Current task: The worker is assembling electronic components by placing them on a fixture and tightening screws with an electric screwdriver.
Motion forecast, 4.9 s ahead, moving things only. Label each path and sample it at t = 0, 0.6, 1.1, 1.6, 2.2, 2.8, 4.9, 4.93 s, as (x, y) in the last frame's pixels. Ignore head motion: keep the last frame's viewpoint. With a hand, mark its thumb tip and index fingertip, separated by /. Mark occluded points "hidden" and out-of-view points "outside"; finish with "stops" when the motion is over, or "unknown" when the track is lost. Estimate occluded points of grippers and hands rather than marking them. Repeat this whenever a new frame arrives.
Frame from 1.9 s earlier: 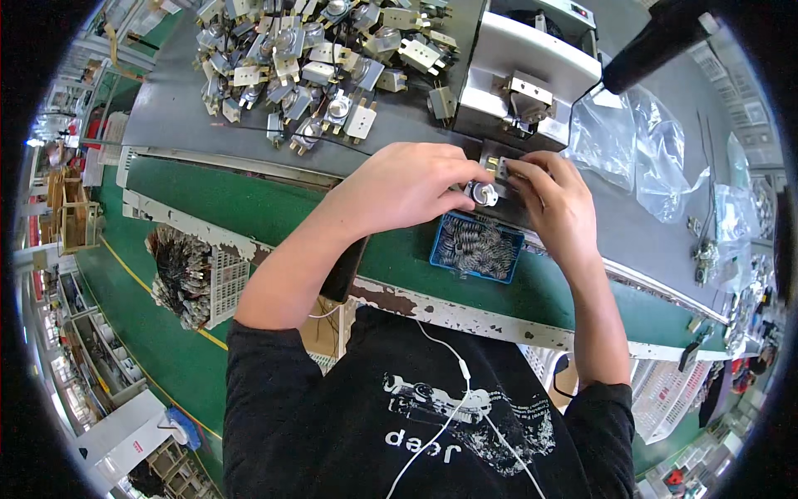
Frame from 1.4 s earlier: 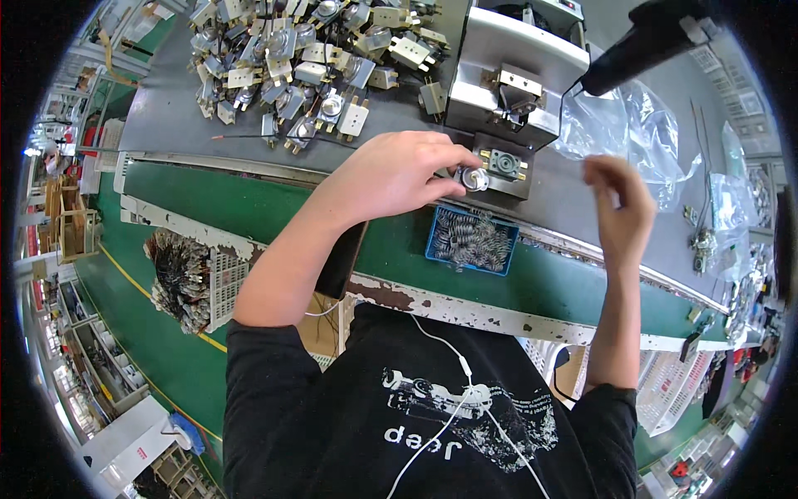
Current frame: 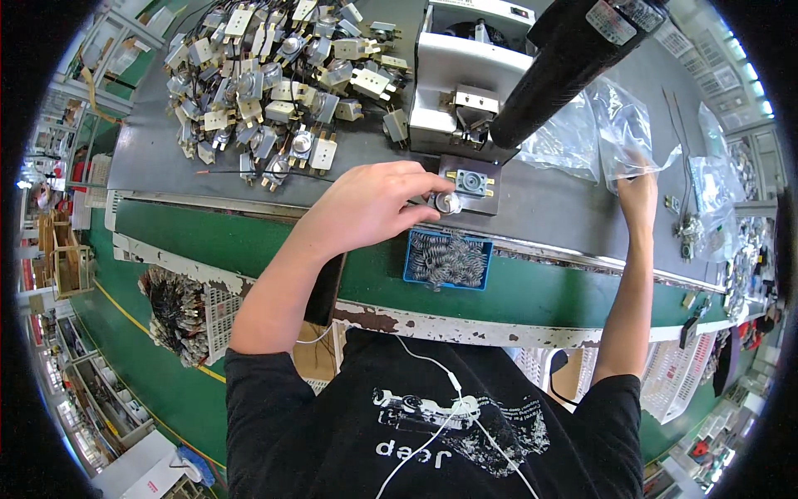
black electric screwdriver: (576, 56) (576, 56) (576, 56) (576, 56) (602, 89) (577, 116) (570, 108) (567, 107)
thermostat with capillary wire: (451, 200) (460, 194) (452, 193) (455, 193) (477, 183) stops
left hand: (434, 219)/(448, 188) (441, 210)/(453, 183) (437, 212)/(444, 182) (439, 211)/(447, 180) (468, 195)/(473, 169) (471, 195)/(475, 172) (470, 193)/(461, 181) (470, 193)/(461, 180)
right hand: (621, 167)/(630, 147) (657, 174)/(661, 158) (494, 190)/(493, 175) (490, 192)/(487, 178) (585, 57)/(620, 26) (645, 115)/(580, 15) (531, 85)/(586, 25) (526, 86)/(581, 23)

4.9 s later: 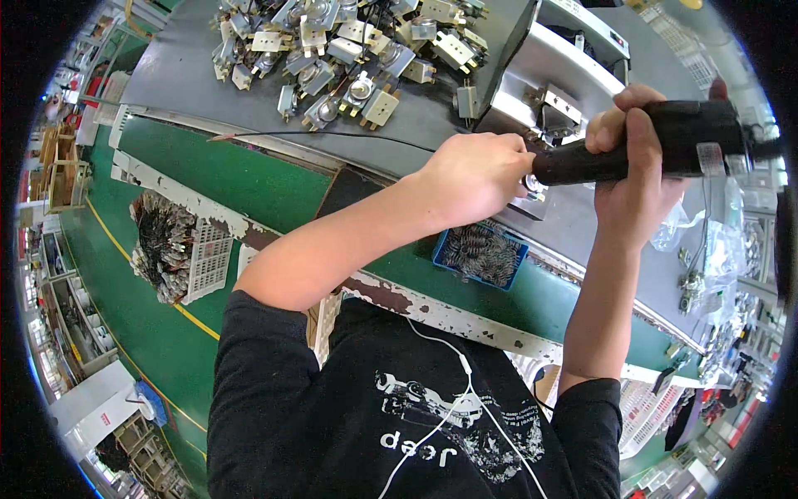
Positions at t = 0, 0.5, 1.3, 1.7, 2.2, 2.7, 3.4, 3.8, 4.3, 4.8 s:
black electric screwdriver: (651, 143) (642, 120) (635, 118) (689, 167) (682, 118) (675, 113) (661, 85) (674, 98) (678, 137) (666, 158)
left hand: (518, 190)/(511, 175) (516, 192)/(507, 167) (516, 191)/(512, 164) (519, 199)/(529, 173) stops
right hand: (627, 112)/(680, 75) (597, 80)/(679, 41) (576, 95)/(636, 42) (759, 160)/(723, 75) (676, 70)/(684, 56) (649, 60)/(690, 52) (634, 43)/(638, 35) (643, 35)/(698, 63) (662, 84)/(700, 57) (642, 118)/(692, 108)

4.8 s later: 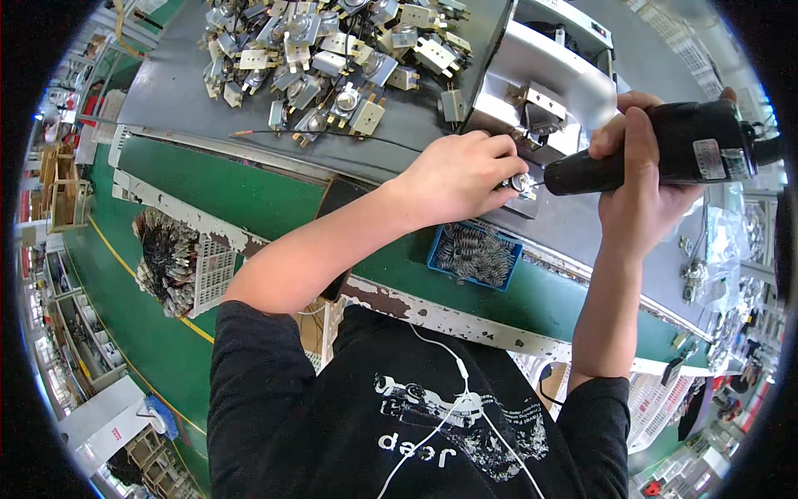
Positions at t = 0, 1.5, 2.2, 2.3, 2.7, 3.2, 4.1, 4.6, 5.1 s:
black electric screwdriver: (655, 150) (657, 138) (678, 146) (682, 148) (666, 97) stops
thermostat with capillary wire: (522, 186) (520, 206) hidden hidden hidden hidden hidden hidden hidden
thermostat with capillary wire: (367, 119) (367, 119) (367, 119) (367, 119) (372, 118) (393, 155) (643, 234) (599, 211) (576, 196)
left hand: (510, 195)/(516, 172) (502, 217)/(516, 201) (219, 232)/(200, 223) (227, 204)/(205, 190) (370, 139)/(364, 98) (397, 169)/(384, 140) (461, 166)/(500, 153) (422, 183)/(421, 169) (430, 195)/(425, 187)
right hand: (624, 110)/(677, 96) (642, 107)/(685, 69) (672, 123)/(706, 111) (675, 122)/(709, 111) (698, 162)/(756, 177) (442, 173)/(436, 132) (634, 250)/(631, 210) (590, 210)/(578, 180) (565, 200)/(555, 168)

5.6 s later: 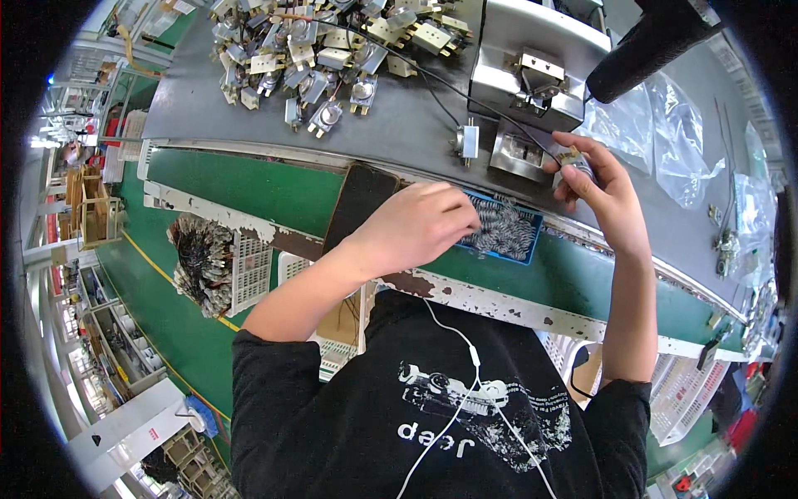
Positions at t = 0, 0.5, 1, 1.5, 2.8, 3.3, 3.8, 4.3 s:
black electric screwdriver: (655, 44) (655, 44) (655, 44) (655, 44) (655, 44) (655, 44) (651, 43) (683, 108)
thermostat with capillary wire: (574, 170) (571, 170) (602, 185) (639, 178) (526, 148) (529, 148) (532, 156) (535, 155)
left hand: (466, 230)/(467, 218) (436, 207)/(432, 194) (470, 165)/(488, 133) (500, 132)/(531, 122) (475, 149)/(471, 138) (474, 159)/(477, 145) (516, 170)/(531, 150) (521, 166)/(531, 151)
right hand: (565, 168)/(555, 136) (564, 170)/(554, 139) (595, 203)/(586, 143) (629, 206)/(640, 151) (543, 170)/(547, 153) (543, 171)/(539, 144) (643, 25)/outside (701, 77)/(700, 26)

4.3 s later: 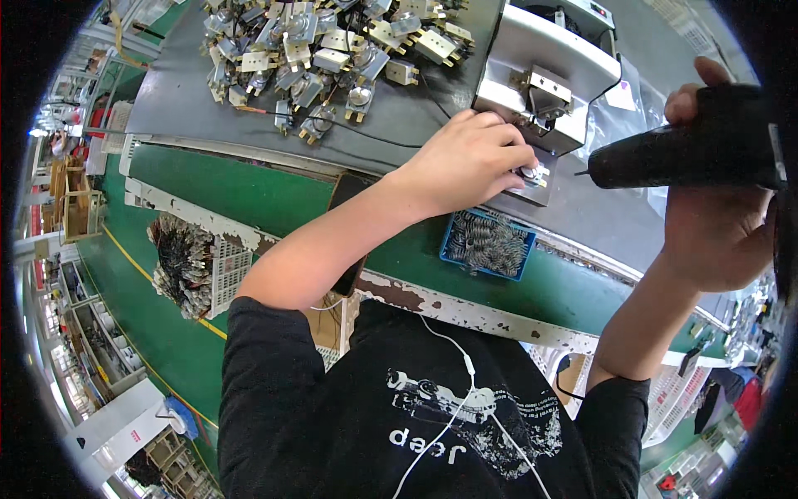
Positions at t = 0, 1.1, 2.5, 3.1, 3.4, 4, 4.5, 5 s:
black electric screwdriver: (692, 147) (649, 135) (706, 179) (645, 120) (638, 120) (641, 116) (637, 114) (635, 111)
thermostat with capillary wire: (463, 158) (463, 158) (463, 158) (463, 158) (463, 158) (463, 158) (450, 131) (453, 129)
left hand: (517, 183)/(528, 168) (519, 186)/(527, 169) (566, 52)/(567, 25) (515, 182)/(514, 159) (514, 180)/(506, 158) (447, 130)/(467, 124) (429, 80)/(441, 80) (421, 111)/(433, 105)
right hand: (715, 122)/(718, 67) (623, 88)/(652, 75) unknown

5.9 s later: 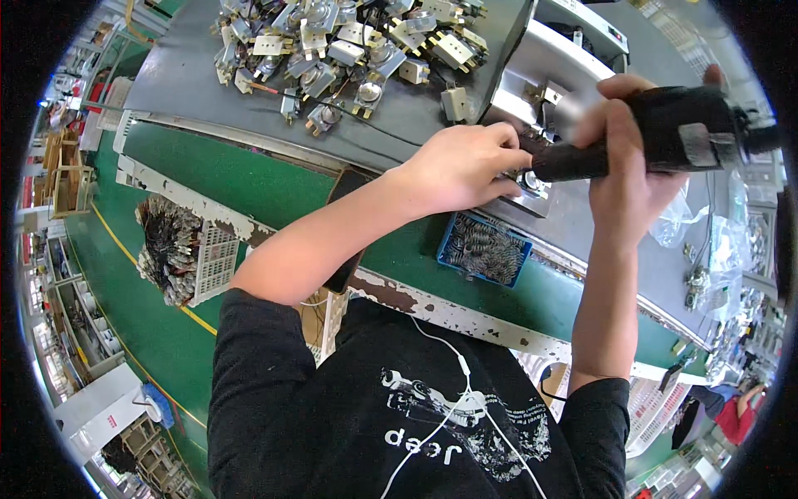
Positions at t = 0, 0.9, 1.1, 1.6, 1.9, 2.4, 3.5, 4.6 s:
black electric screwdriver: (646, 137) (630, 108) (635, 118) (680, 156) (692, 152) (685, 105) stops
thermostat with capillary wire: (531, 183) (538, 185) (539, 185) (546, 171) (551, 163) (513, 185) (523, 193) (508, 181)
left hand: (514, 194)/(517, 167) (518, 192)/(520, 167) (517, 194)/(516, 167) (526, 182)/(535, 155) (521, 170)/(535, 144) (486, 195)/(499, 170) (478, 206)/(498, 177) (462, 192)/(478, 160)
right hand: (608, 101)/(643, 82) (566, 106)/(622, 10) (565, 107)/(624, 41) (691, 120)/(709, 95) (682, 124)/(708, 100) (530, 222)/(539, 207) (581, 242)/(581, 226) (589, 238)/(589, 226)

